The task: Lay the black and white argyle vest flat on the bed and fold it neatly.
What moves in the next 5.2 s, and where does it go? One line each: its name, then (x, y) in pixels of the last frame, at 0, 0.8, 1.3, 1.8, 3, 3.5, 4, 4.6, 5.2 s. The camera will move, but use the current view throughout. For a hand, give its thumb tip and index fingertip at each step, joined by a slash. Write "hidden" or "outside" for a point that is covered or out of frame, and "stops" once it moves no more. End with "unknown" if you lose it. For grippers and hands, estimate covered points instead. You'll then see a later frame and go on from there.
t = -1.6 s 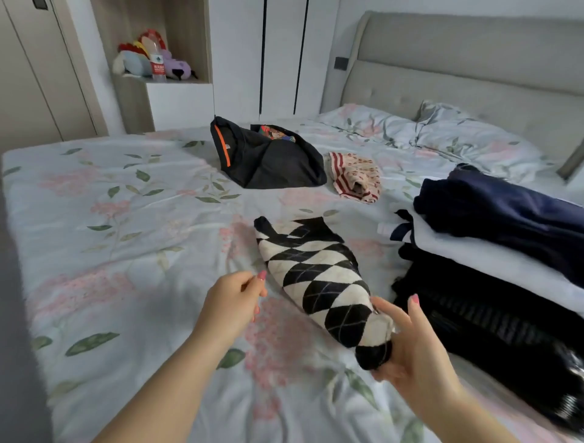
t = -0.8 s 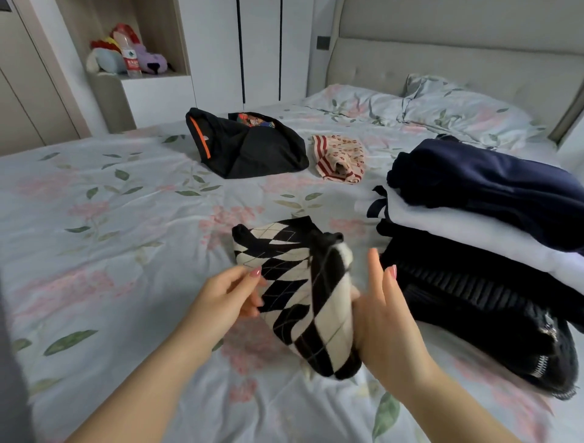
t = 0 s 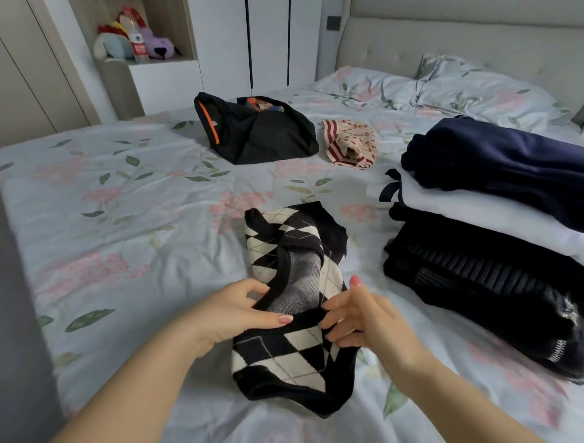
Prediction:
black and white argyle vest: (294, 306) (312, 303) (311, 308) (319, 293) (221, 146) (282, 374) (278, 332) (266, 334) (267, 346)
left hand: (294, 327)/(276, 297) (267, 286)/(287, 237) (266, 290)/(299, 271) (248, 258)/(245, 262) (100, 140)/(54, 136) (215, 404)/(212, 418) (180, 283)/(154, 294) (148, 278)/(140, 297) (144, 376)/(120, 370)
right hand: (349, 277)/(322, 312) (315, 349)/(319, 363) (305, 392)/(306, 391) (373, 289)/(356, 294) (408, 147)/(450, 144) outside/(385, 387) (351, 271)/(345, 258) (351, 271)/(352, 249) (375, 306)/(363, 264)

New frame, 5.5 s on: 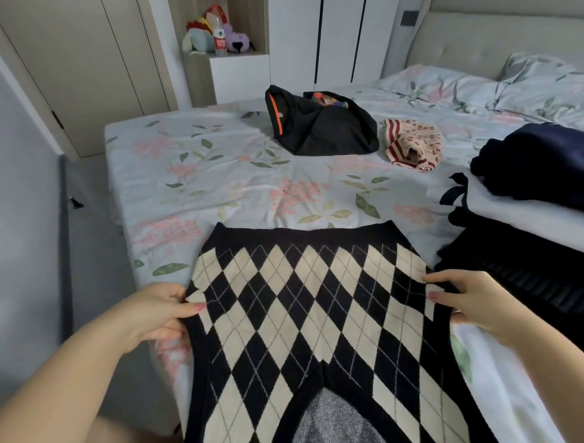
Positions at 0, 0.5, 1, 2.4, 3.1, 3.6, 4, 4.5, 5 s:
black and white argyle vest: (315, 320) (319, 318) (319, 280) (310, 314) (313, 316) (378, 332) (373, 322) (387, 326) (387, 325)
left hand: (209, 309)/(201, 303) (208, 264)/(196, 245) (209, 244)/(189, 200) (236, 281)/(195, 244) (258, 265)/(266, 228) (417, 276)/(421, 262) (321, 263)/(309, 259) (348, 284)/(316, 264) (349, 296)/(356, 276)
right hand: (430, 296)/(420, 280) (423, 297)/(413, 270) (446, 273)/(440, 234) (394, 273)/(395, 254) (349, 297)/(337, 274) (425, 248)/(391, 263) (388, 291)/(388, 264) (421, 293)/(437, 292) (407, 311)/(427, 277)

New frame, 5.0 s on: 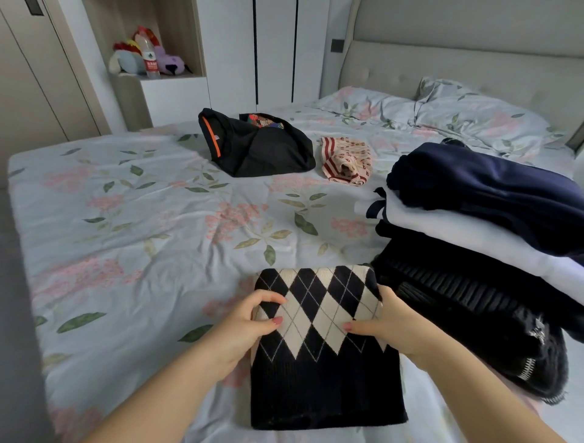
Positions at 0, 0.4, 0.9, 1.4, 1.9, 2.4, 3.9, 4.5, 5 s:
black and white argyle vest: (324, 347) (305, 326) (305, 325) (307, 323) (295, 306) (307, 310) (322, 352) (432, 151) (447, 195)
left hand: (284, 323)/(289, 301) (275, 301)/(261, 270) (266, 297)/(243, 277) (260, 289)/(260, 291) (262, 290)/(267, 281) (197, 238)/(247, 270) (293, 304)/(300, 298) (422, 38)/(415, 74) (440, 143)/(438, 147)
right hand: (340, 330)/(360, 290) (338, 317)/(358, 273) (336, 322)/(341, 294) (340, 317)/(335, 304) (354, 281)/(343, 287) (346, 307)/(338, 299) (385, 330)/(391, 322) outside (538, 177)/(541, 183)

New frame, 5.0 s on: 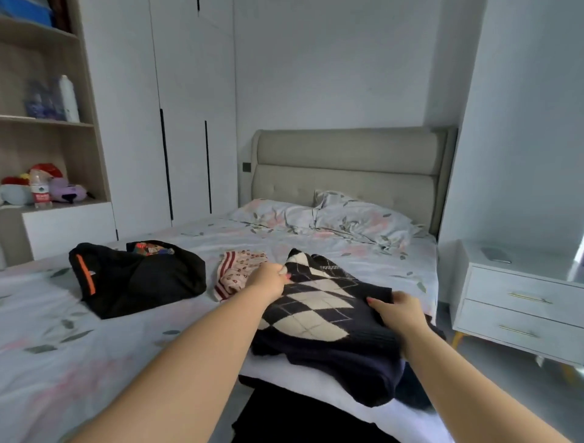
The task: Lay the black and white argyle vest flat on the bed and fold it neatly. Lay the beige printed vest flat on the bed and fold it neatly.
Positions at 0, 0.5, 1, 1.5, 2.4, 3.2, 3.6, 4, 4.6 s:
black and white argyle vest: (327, 306) (322, 312) (346, 294) stops
beige printed vest with red trim: (237, 272) (237, 272) (237, 272) (237, 272) (205, 293) outside outside outside outside
left hand: (287, 272)/(280, 280) (268, 289)/(257, 279) (8, 442)/outside (26, 387)/(17, 408) (61, 371)/(57, 391) outside outside outside outside
right hand: (364, 299)/(372, 301) (378, 306)/(404, 311) (190, 331)/(209, 343) (196, 335)/(197, 352) (179, 323)/(185, 329) outside outside outside outside

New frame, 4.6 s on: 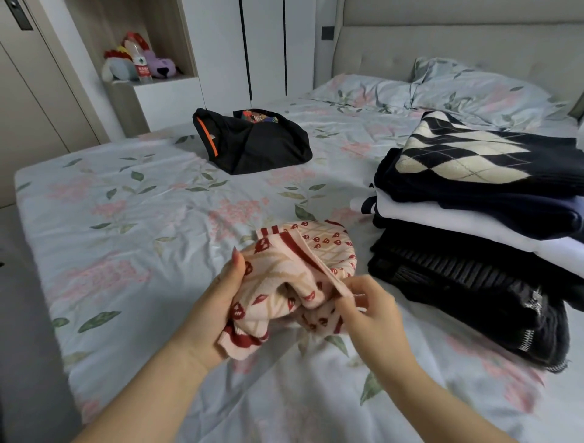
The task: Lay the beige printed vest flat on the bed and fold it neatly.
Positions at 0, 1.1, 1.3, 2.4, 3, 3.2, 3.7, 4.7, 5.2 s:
beige printed vest with red trim: (292, 283) (259, 189) (253, 123) (246, 339) (258, 310) (250, 309) (252, 309) (221, 313) (243, 328)
left hand: (230, 255)/(269, 301) (167, 96)/(174, 127) outside/(122, 7) (180, 332)/(125, 344) (234, 298)/(236, 282) (275, 307)/(274, 277) (280, 328)/(276, 305) (173, 274)/(175, 266) (148, 275)/(155, 269)
right hand: (338, 296)/(333, 292) (314, 112)/(350, 142) outside (328, 330)/(373, 335) (340, 288)/(339, 294) (331, 286)/(332, 292) (306, 337)/(299, 300) (321, 269)/(315, 269) (361, 248)/(357, 265)

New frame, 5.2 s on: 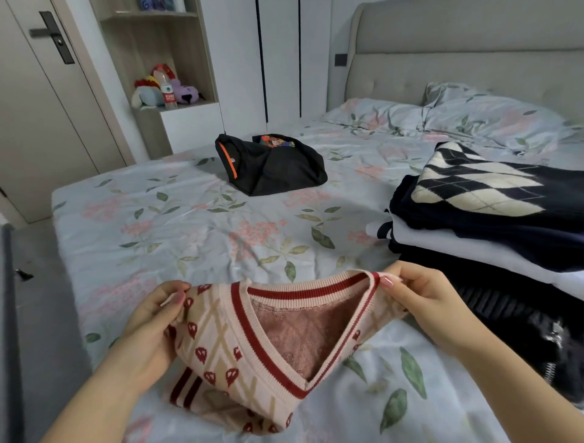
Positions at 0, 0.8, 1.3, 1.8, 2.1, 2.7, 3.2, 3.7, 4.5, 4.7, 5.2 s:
beige printed vest with red trim: (269, 352) hidden (299, 351) (295, 353) (287, 336) (286, 352) (286, 367) (288, 359) (292, 368) stops

